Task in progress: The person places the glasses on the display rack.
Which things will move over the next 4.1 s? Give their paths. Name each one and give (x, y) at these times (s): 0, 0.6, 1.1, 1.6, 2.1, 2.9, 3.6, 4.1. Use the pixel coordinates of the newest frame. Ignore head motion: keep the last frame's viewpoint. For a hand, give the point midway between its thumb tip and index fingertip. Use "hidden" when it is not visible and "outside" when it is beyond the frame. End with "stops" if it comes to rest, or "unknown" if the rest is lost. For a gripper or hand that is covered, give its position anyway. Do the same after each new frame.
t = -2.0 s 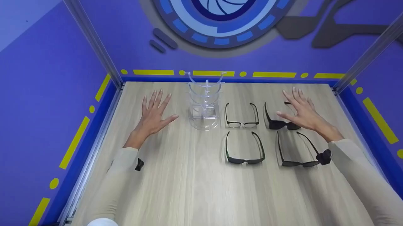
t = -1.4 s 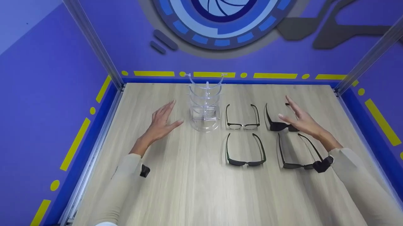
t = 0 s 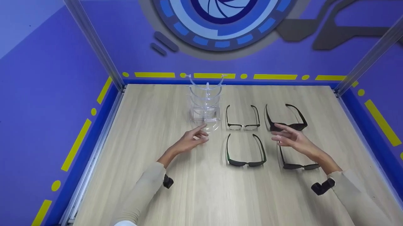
left hand: (209, 133) (223, 145) (229, 149) (230, 148) (231, 148) (230, 149) (227, 150) (222, 150)
right hand: (278, 133) (270, 145) (268, 147) (266, 149) (265, 150) (265, 151) (264, 151) (260, 152)

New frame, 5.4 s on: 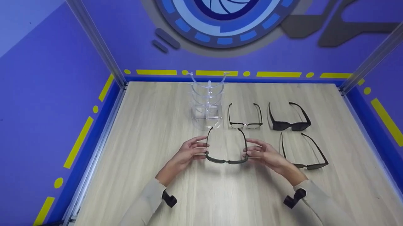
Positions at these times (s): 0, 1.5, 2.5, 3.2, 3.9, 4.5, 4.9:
green-trimmed dark sunglasses: (227, 161) (214, 140) (209, 128) (208, 122) (207, 116) stops
left hand: (209, 145) (196, 131) (193, 121) (193, 115) (192, 112) stops
right hand: (249, 148) (235, 130) (231, 119) (230, 114) (228, 110) stops

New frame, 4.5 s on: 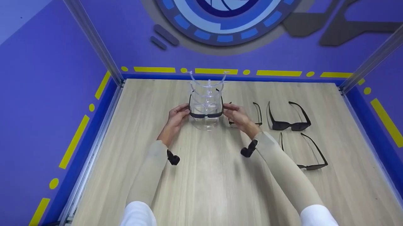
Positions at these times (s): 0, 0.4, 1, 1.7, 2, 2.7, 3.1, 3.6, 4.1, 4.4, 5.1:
left hand: (192, 111) (192, 111) (192, 111) (193, 111) (191, 111) (186, 118) (192, 124) (206, 130) (220, 137) (228, 142) (255, 152)
right hand: (227, 111) (226, 111) (227, 111) (226, 111) (227, 110) (234, 114) (241, 121) (256, 124) (280, 128) (297, 133) (329, 141)

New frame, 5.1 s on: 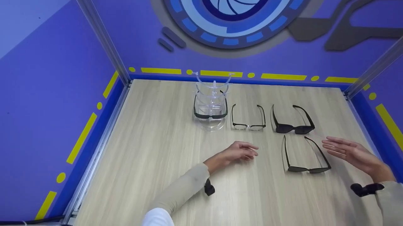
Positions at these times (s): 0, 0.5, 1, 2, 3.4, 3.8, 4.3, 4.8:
thin-armed black sunglasses: (309, 169) (309, 169) (309, 169) (309, 170) (286, 171) (276, 170) (264, 169) (251, 165)
left hand: (258, 154) (267, 151) (278, 152) (287, 159) (267, 157) (257, 155) (245, 155) (233, 152)
right hand: (332, 144) (337, 150) (328, 154) (326, 159) (307, 159) (296, 157) (283, 155) (271, 150)

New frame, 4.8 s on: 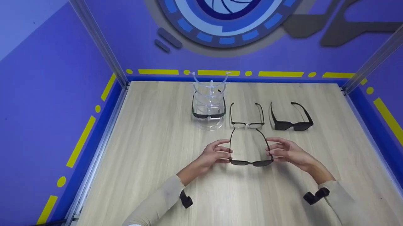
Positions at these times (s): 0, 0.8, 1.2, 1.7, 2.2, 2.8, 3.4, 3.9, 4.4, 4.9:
thin-armed black sunglasses: (251, 163) (237, 161) (232, 160) (228, 156) (225, 150) (219, 141) (217, 132) (215, 126) (212, 118) (211, 114)
left hand: (233, 151) (220, 151) (215, 149) (211, 146) (207, 140) (200, 132) (198, 124) (196, 119) (196, 112) (196, 107)
right hand: (270, 148) (258, 147) (253, 146) (249, 143) (246, 137) (241, 129) (238, 120) (237, 114) (234, 108) (233, 105)

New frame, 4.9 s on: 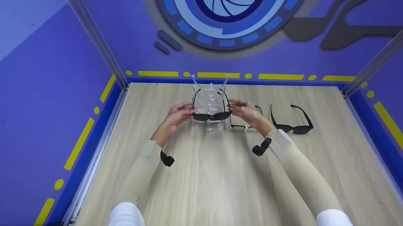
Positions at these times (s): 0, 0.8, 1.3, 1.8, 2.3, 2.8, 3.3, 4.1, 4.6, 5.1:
left hand: (195, 110) (193, 106) (193, 104) (194, 103) (194, 103) (194, 104) (192, 105) (185, 119) (195, 126) (204, 131)
right hand: (232, 108) (230, 106) (229, 105) (229, 105) (229, 105) (230, 106) (231, 105) (248, 117) (251, 124) (258, 130)

